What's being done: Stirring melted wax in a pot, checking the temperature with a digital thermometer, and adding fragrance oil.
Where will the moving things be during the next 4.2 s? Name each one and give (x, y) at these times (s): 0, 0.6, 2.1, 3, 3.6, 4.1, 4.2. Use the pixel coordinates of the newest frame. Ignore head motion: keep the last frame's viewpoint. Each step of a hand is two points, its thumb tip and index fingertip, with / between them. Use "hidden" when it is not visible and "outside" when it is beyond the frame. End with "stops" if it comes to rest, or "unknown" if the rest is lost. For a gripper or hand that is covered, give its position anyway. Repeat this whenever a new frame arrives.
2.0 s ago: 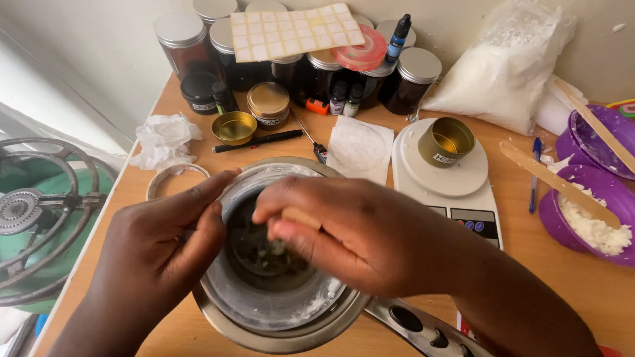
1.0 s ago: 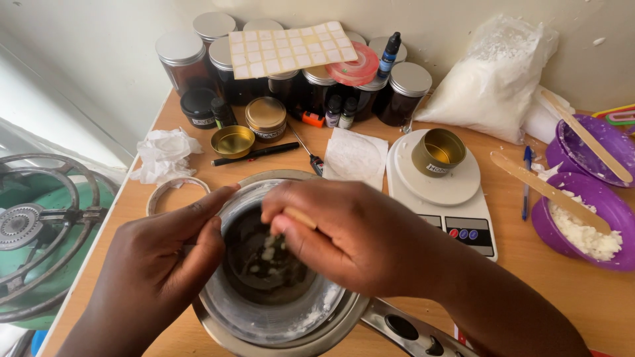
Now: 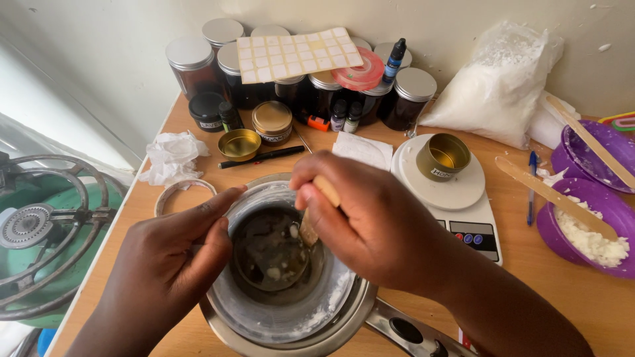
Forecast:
wooden stirring stick: (319, 208) (322, 205) (321, 206) (310, 210) (313, 212) (316, 213) (309, 218)
right hand: (304, 193)/(297, 197) (315, 178)/(306, 182) (316, 180)/(301, 181) (297, 199)/(284, 197) (295, 221)/(280, 218) (298, 212)/(285, 211) (293, 214)/(281, 210)

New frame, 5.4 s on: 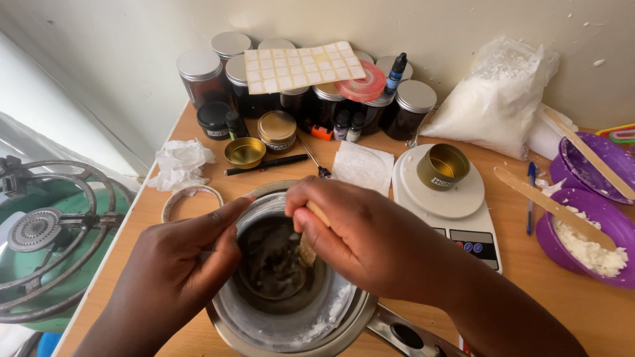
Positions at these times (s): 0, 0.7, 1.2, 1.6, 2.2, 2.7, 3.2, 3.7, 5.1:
wooden stirring stick: (313, 228) (322, 218) (321, 217) (317, 217) (318, 218) (359, 173) (422, 150) (401, 145) (415, 175)
right hand: (298, 219)/(291, 220) (312, 199)/(307, 205) (310, 199)/(309, 209) (306, 205)/(301, 208) (309, 200)/(306, 208) (380, 121)/(371, 127) (490, 73)/(470, 78) (449, 75)/(437, 87) (468, 138)/(447, 98)

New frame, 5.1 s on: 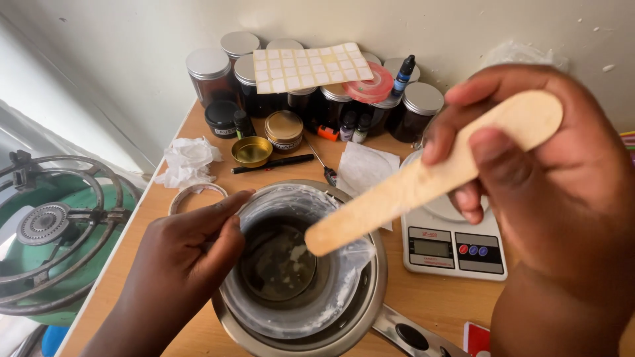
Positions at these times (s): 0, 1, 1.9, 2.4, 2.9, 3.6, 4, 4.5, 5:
wooden stirring stick: (429, 176) (408, 186) (384, 217) (351, 183) (347, 189) (365, 159) (412, 126) (443, 155) (424, 169)
clear plastic measuring jug: (293, 261) (293, 262) (293, 264) (293, 266) (299, 278) (295, 275) (293, 275) (289, 263) (291, 263)
left hand: (236, 226)/(257, 203) (238, 232)/(258, 203) (237, 233)/(261, 204) (241, 235)/(260, 205) (246, 240)/(271, 211) (244, 243)/(266, 207) (240, 236)/(261, 208) (233, 227)/(254, 204) (238, 227)/(257, 205)
right hand: (484, 139)/(462, 99) (434, 152)/(433, 139) (399, 192)/(394, 176) (366, 157)/(360, 147) (378, 152)/(360, 148) (397, 100)/(411, 102) (488, 59)/(484, 75) (505, 94)/(488, 87) (471, 136)/(465, 124)

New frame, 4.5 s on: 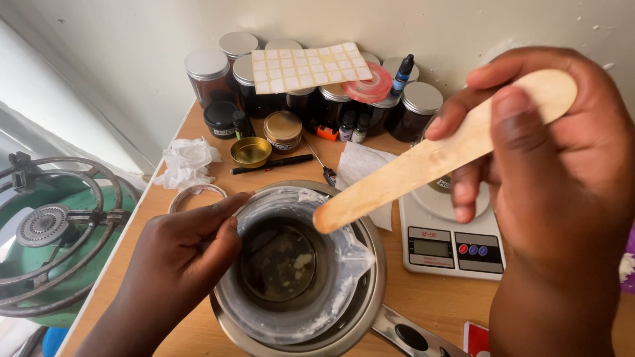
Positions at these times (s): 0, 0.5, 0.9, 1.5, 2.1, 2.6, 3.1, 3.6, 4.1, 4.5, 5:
wooden stirring stick: (442, 155) (423, 169) (377, 215) (375, 185) (378, 181) (325, 244) (340, 257) (314, 248) (324, 230) (323, 230) (321, 243)
clear plastic measuring jug: (289, 264) (290, 264) (289, 263) (292, 267) (293, 268) (294, 268) (295, 269) (296, 271) (300, 269) stops
left hand: (232, 228)/(253, 205) (238, 228)/(257, 206) (231, 226)/(252, 204) (236, 230)/(256, 205) (238, 232)/(258, 204) (238, 232)/(260, 203) (242, 238)/(261, 202) (244, 239)/(261, 205) (241, 234)/(261, 202) stops
right hand: (504, 94)/(486, 86) (470, 136)/(463, 123) (402, 185)/(372, 196) (401, 163)/(384, 161) (414, 157)/(391, 152) (328, 239)/(309, 241) (319, 272)/(335, 270) (325, 241)/(305, 232) (328, 216)/(310, 219) (311, 225)/(297, 208) (309, 233)/(296, 227)

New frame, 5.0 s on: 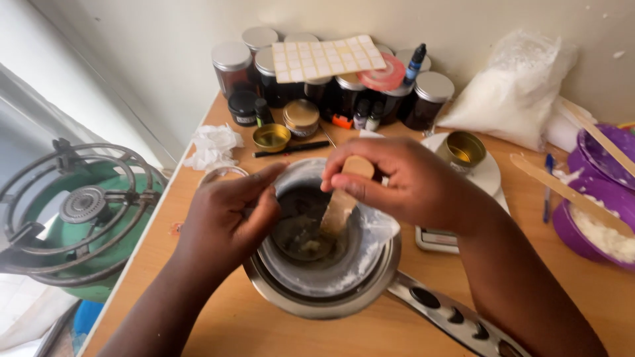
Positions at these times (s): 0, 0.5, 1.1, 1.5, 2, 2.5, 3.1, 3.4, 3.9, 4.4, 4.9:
wooden stirring stick: (345, 195) (357, 203) (351, 201) (343, 207) (340, 207) (337, 209) (339, 219) (340, 204) (340, 208) stops
left hand: (269, 195)/(286, 170) (268, 193)/(285, 168) (278, 202)/(293, 169) stops
right hand: (335, 185)/(323, 183) (358, 198)/(357, 190) (354, 193)/(347, 186) (343, 205)/(338, 198) (339, 211)/(340, 211) (337, 209)/(339, 216) (337, 226)/(338, 229) (332, 223)/(337, 211) (324, 222)/(332, 220) (323, 220)/(329, 217) (328, 210)/(330, 208)

